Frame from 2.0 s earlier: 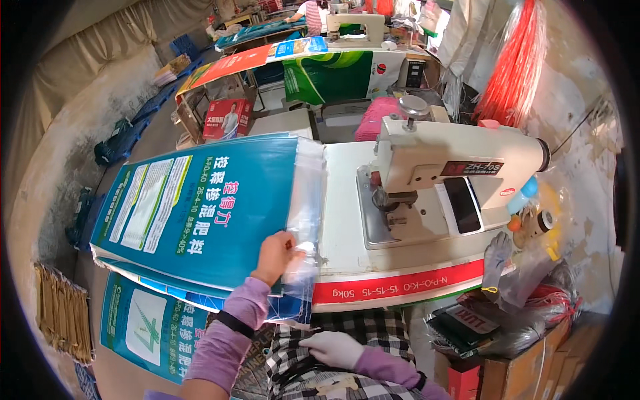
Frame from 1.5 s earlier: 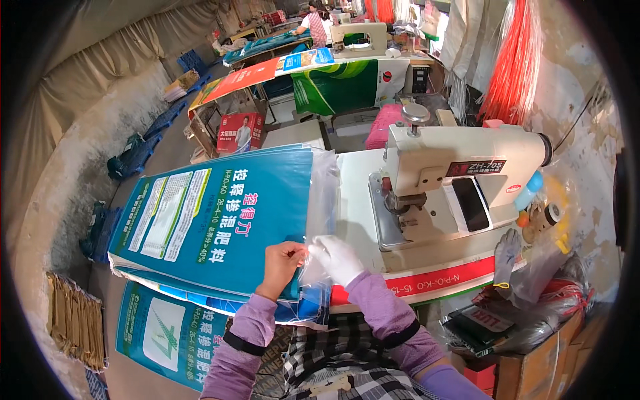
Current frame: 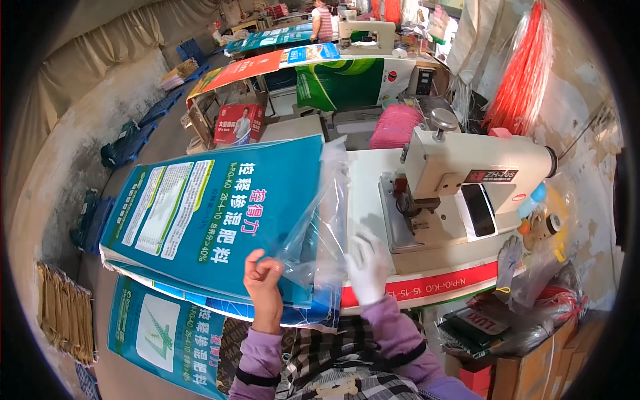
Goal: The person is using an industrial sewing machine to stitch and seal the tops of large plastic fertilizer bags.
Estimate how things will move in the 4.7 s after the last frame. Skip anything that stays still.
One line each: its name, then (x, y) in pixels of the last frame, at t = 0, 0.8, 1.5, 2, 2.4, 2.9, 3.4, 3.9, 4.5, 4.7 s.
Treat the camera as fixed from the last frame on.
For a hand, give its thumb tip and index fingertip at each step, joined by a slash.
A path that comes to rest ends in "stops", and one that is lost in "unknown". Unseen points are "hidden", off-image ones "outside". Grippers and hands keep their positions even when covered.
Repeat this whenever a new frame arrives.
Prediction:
teal fertilizer bag with clear liner: (222, 212) (224, 212) (208, 250) (202, 243) (198, 246) (197, 254) (191, 261) (293, 234) (333, 249) (327, 240)
left hand: (277, 264)/(258, 249) (289, 267)/(282, 278) (234, 354)/(232, 352) (222, 353)/(215, 357) (217, 357)/(205, 360) (208, 366)/(199, 368) (196, 368)/(194, 357) (335, 172)/(349, 169) (374, 212)/(381, 215) (377, 204)/(386, 206)
right hand: (332, 265)/(342, 253) (290, 294)/(285, 284) (283, 269)/(289, 265) (325, 234)/(317, 221) (326, 234)/(321, 232) (317, 258)/(318, 257) (278, 267)/(266, 250) (404, 297)/(402, 286) (409, 336)/(408, 321) (409, 328)/(408, 314)

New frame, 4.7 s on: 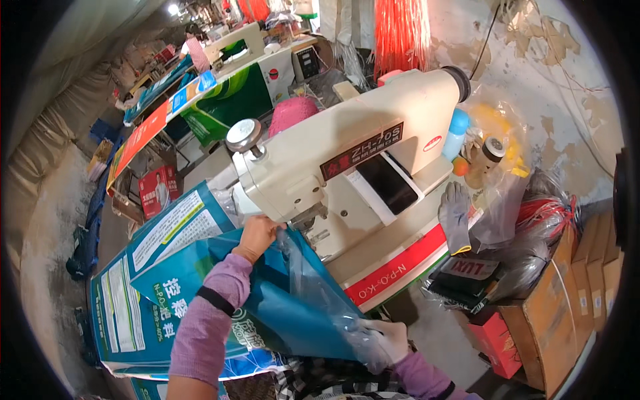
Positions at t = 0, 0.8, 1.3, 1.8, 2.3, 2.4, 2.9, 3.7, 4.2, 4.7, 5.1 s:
teal fertilizer bag with clear liner: (240, 290) (216, 288) (220, 276) (234, 282) (219, 265) (219, 266) (237, 290) (202, 278) (226, 300) (215, 288) (215, 254)
left hand: (276, 231)/(285, 229) (319, 369)/(308, 335) (279, 257)/(278, 225) (264, 235)/(250, 210) (318, 307)/(300, 302) (324, 326)/(303, 323) (325, 375)/(326, 371) (334, 352)/(333, 330) (349, 393)/(380, 381) (320, 385)/(338, 365) (122, 240)/(127, 218)
right hand: (368, 335)/(359, 323) (292, 317)/(284, 305) (294, 334)/(290, 313) (299, 332)/(291, 316) (289, 342)/(281, 331) (293, 350)/(286, 335) (318, 333)/(318, 309) (293, 270)/(298, 245) (324, 305)/(323, 277) (300, 260)/(296, 236) (311, 283)/(311, 262)

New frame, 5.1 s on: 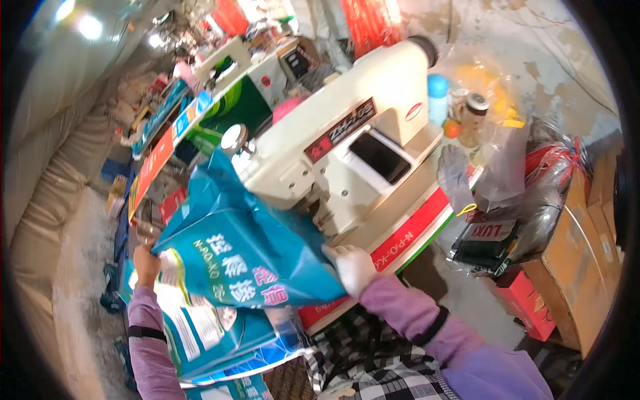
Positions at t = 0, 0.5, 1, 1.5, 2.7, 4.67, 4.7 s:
teal fertilizer bag with clear liner: (235, 250) (223, 283) (229, 309) (219, 301) (230, 302) (202, 340) (202, 345)
left hand: (151, 254)/(153, 234) (159, 326)/(158, 309) (289, 245)/(285, 239) (306, 273)/(302, 254) (325, 235)/(299, 237) (238, 291)/(221, 278) (238, 294)/(220, 282)
right hand: (323, 261)/(321, 242) (332, 334)/(328, 325) (355, 331)/(360, 336) (307, 273)/(310, 267) (365, 327)/(369, 326) (285, 289)/(279, 294) (271, 288)/(263, 293)

